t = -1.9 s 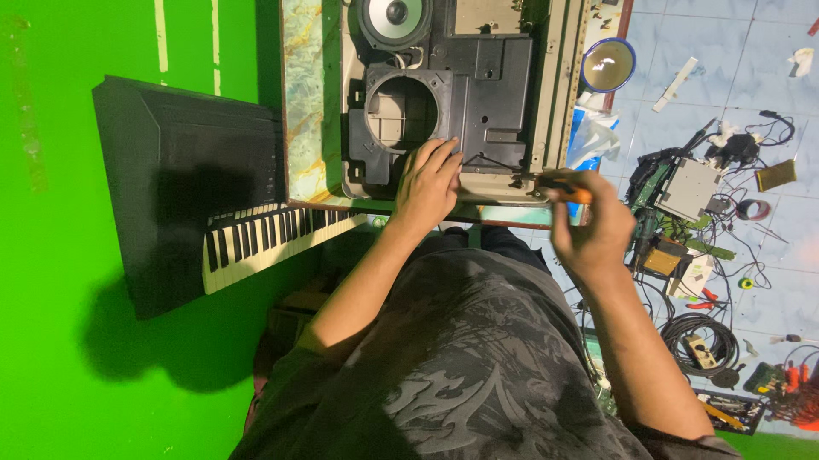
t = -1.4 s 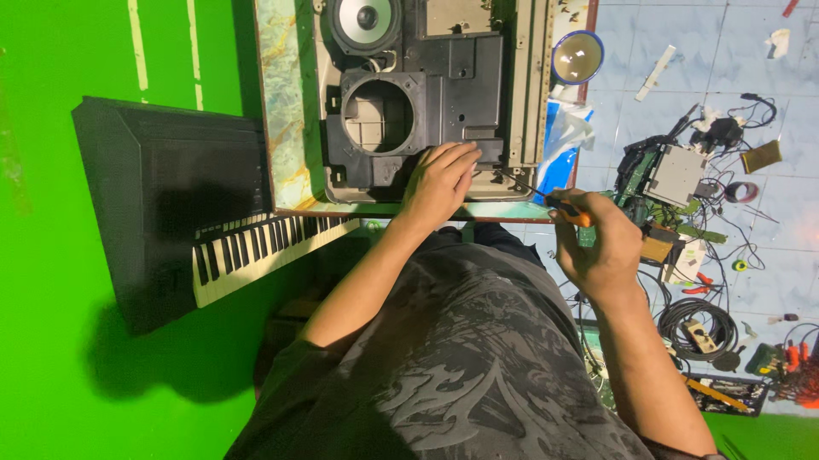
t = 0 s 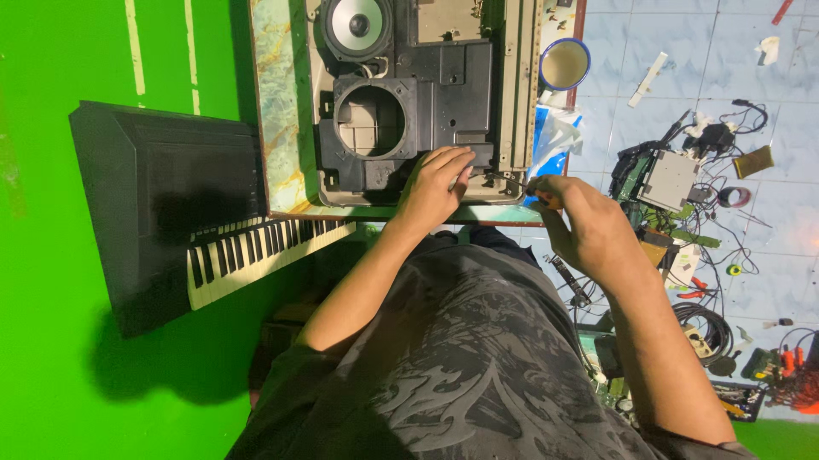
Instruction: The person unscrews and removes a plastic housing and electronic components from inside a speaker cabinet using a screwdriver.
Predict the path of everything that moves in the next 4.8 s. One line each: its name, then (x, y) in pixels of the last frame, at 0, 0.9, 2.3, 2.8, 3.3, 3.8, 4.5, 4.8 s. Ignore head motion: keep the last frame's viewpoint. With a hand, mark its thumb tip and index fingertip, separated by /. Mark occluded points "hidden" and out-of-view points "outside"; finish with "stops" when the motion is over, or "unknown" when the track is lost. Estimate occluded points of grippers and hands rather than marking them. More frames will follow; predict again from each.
orange and black screwdriver: (537, 193) (508, 190) (495, 178) (511, 172) (521, 182) (521, 170) stops
left hand: (466, 173)/(471, 154) (492, 198)/(502, 187) (494, 187)/(497, 171) (512, 179)/(509, 165) (515, 189)/(514, 176) (524, 177)/(517, 161) (514, 184)/(520, 162) (511, 184)/(513, 168)
right hand: (543, 211)/(543, 184) (498, 196)/(526, 168) (494, 189)/(498, 163) (517, 180)/(503, 149) (522, 197)/(500, 162) (523, 180)/(525, 161) (518, 188)/(525, 158) (518, 194)/(514, 154)

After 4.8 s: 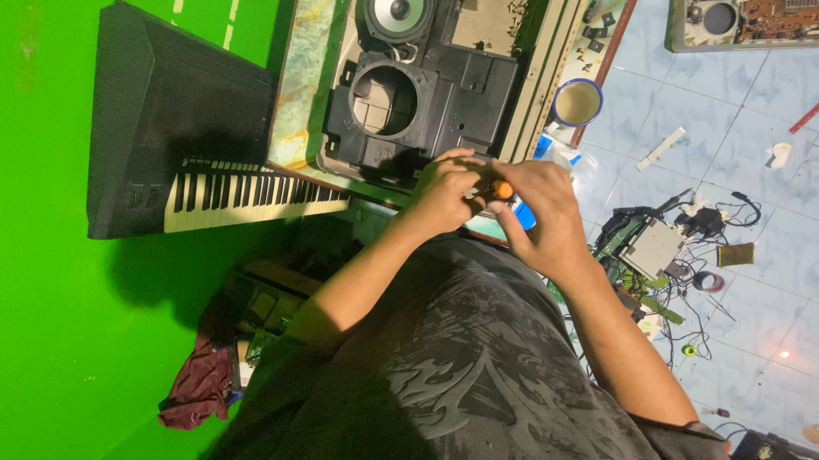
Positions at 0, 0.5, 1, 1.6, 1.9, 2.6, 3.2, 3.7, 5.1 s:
orange and black screwdriver: (496, 190) (499, 193) (497, 190) (503, 176) (500, 177) (495, 174) (498, 172) (501, 172) (514, 167)
left hand: (490, 198)/(495, 183) (487, 195)/(500, 178) (495, 197)/(507, 181) (482, 185)/(508, 168) (498, 185)/(498, 153) (497, 186)/(501, 165) (493, 181)/(496, 158) (496, 182)/(501, 157) (471, 179)/(471, 158)
right hand: (492, 207)/(498, 168) (502, 207)/(509, 182) (493, 200)/(500, 173) (506, 183)/(516, 152) (492, 185)/(499, 151) (495, 188)/(496, 149) (492, 192)/(497, 137) (496, 182)/(505, 139) (511, 169)/(525, 148)

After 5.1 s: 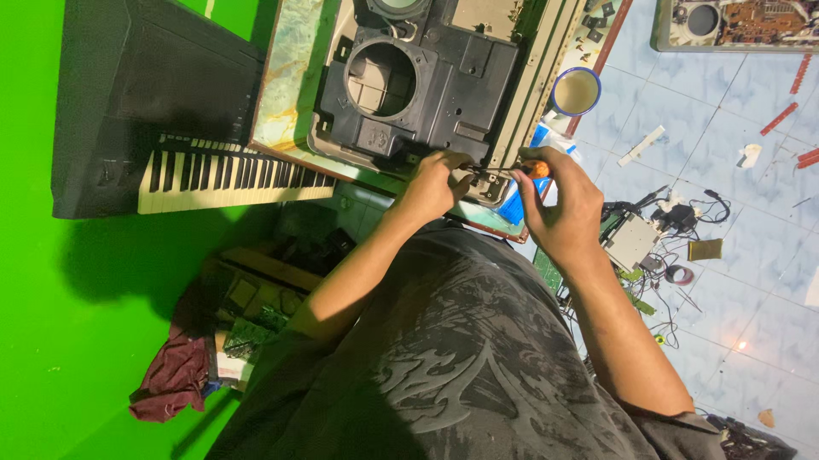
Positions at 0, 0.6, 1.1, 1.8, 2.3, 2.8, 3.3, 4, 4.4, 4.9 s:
orange and black screwdriver: (520, 170) (521, 171) (507, 174) (500, 174) (503, 167) (518, 169) (524, 166) (501, 172) stops
left hand: (471, 179)/(472, 158) (470, 179)/(471, 163) (487, 185)/(496, 156) (497, 181)/(495, 169) (504, 176)/(498, 152) (463, 164)/(474, 126) (466, 168)/(468, 142) (493, 181)/(499, 174) (493, 181)/(507, 168) (494, 179)/(508, 166)
right hand: (516, 172)/(532, 152) (517, 174)/(532, 151) (506, 186)/(512, 144) (497, 183)/(503, 136) (502, 177)/(507, 143) (520, 178)/(530, 150) (521, 173)/(534, 146) (499, 182)/(501, 155) (504, 179)/(511, 155) (502, 178)/(509, 155)

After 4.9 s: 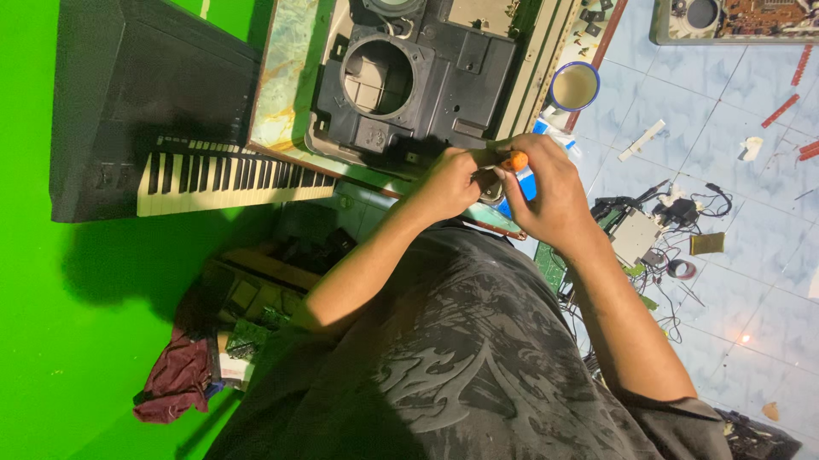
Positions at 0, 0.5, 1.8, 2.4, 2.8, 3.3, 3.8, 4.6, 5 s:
orange and black screwdriver: (505, 164) (502, 166) (506, 167) (498, 169) (496, 172) (480, 179) (470, 177) (480, 169) (498, 177)
left hand: (493, 173)/(507, 160) (498, 172)/(507, 154) (501, 181)/(519, 148) (499, 184)/(506, 156) (495, 181)/(496, 160) (474, 189)/(480, 179) (461, 185)/(479, 171) (437, 169)/(450, 153) (447, 169)/(460, 161)
right hand: (501, 173)/(508, 149) (494, 172)/(519, 139) (519, 181)/(507, 129) (489, 176)/(508, 154) (495, 184)/(499, 140) (493, 206)/(476, 161) (460, 190)/(481, 147) (485, 173)/(502, 149) (496, 180)/(514, 159)

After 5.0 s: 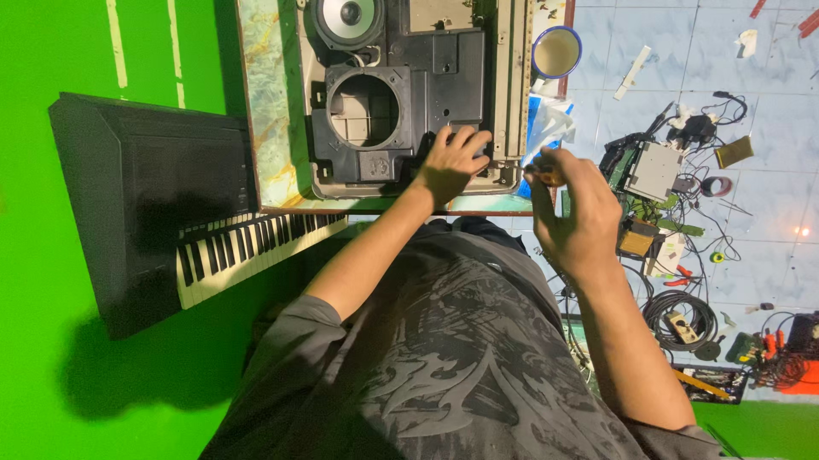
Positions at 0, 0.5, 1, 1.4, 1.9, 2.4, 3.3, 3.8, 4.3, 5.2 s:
orange and black screwdriver: (535, 171) (549, 175) (554, 177) (561, 177) (560, 174) (564, 148) (521, 33) outside outside (526, 94)
left hand: (471, 171)/(481, 160) (483, 163)/(485, 160) (492, 161)/(482, 161) (492, 162)/(484, 161) (486, 150)/(495, 144) (472, 107)/(469, 94) outside outside outside (489, 48)/(486, 57)
right hand: (533, 175)/(547, 150) (545, 182)/(559, 160) (551, 181)/(566, 165) (561, 177)/(576, 164) (563, 177)/(580, 162) (588, 157)/(618, 141) (548, 75)/(547, 36) outside outside (530, 110)/(545, 89)

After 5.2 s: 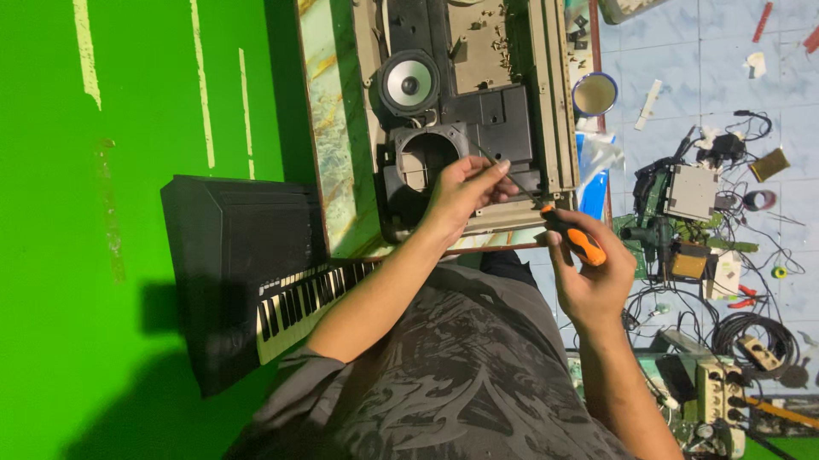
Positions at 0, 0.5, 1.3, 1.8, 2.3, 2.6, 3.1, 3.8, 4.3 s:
orange and black screwdriver: (544, 210) (533, 223) (525, 200) (522, 202) (521, 203) (521, 204) (521, 204) (505, 210) (509, 204)
left hand: (502, 166)/(500, 169) (501, 213)/(511, 202) (482, 214)/(505, 198) (484, 213)/(502, 197) (490, 212)/(504, 198) (495, 211)/(506, 200) (491, 211)/(504, 199) (494, 216)/(503, 210) (493, 222)/(505, 189)
right hand: (550, 234)/(561, 214) (530, 230)/(540, 219) (530, 211)/(531, 199) (526, 213)/(528, 201) (527, 217)/(526, 201) (529, 213)/(526, 201) (527, 216)/(526, 201) (505, 225)/(507, 206) (510, 207)/(518, 192)

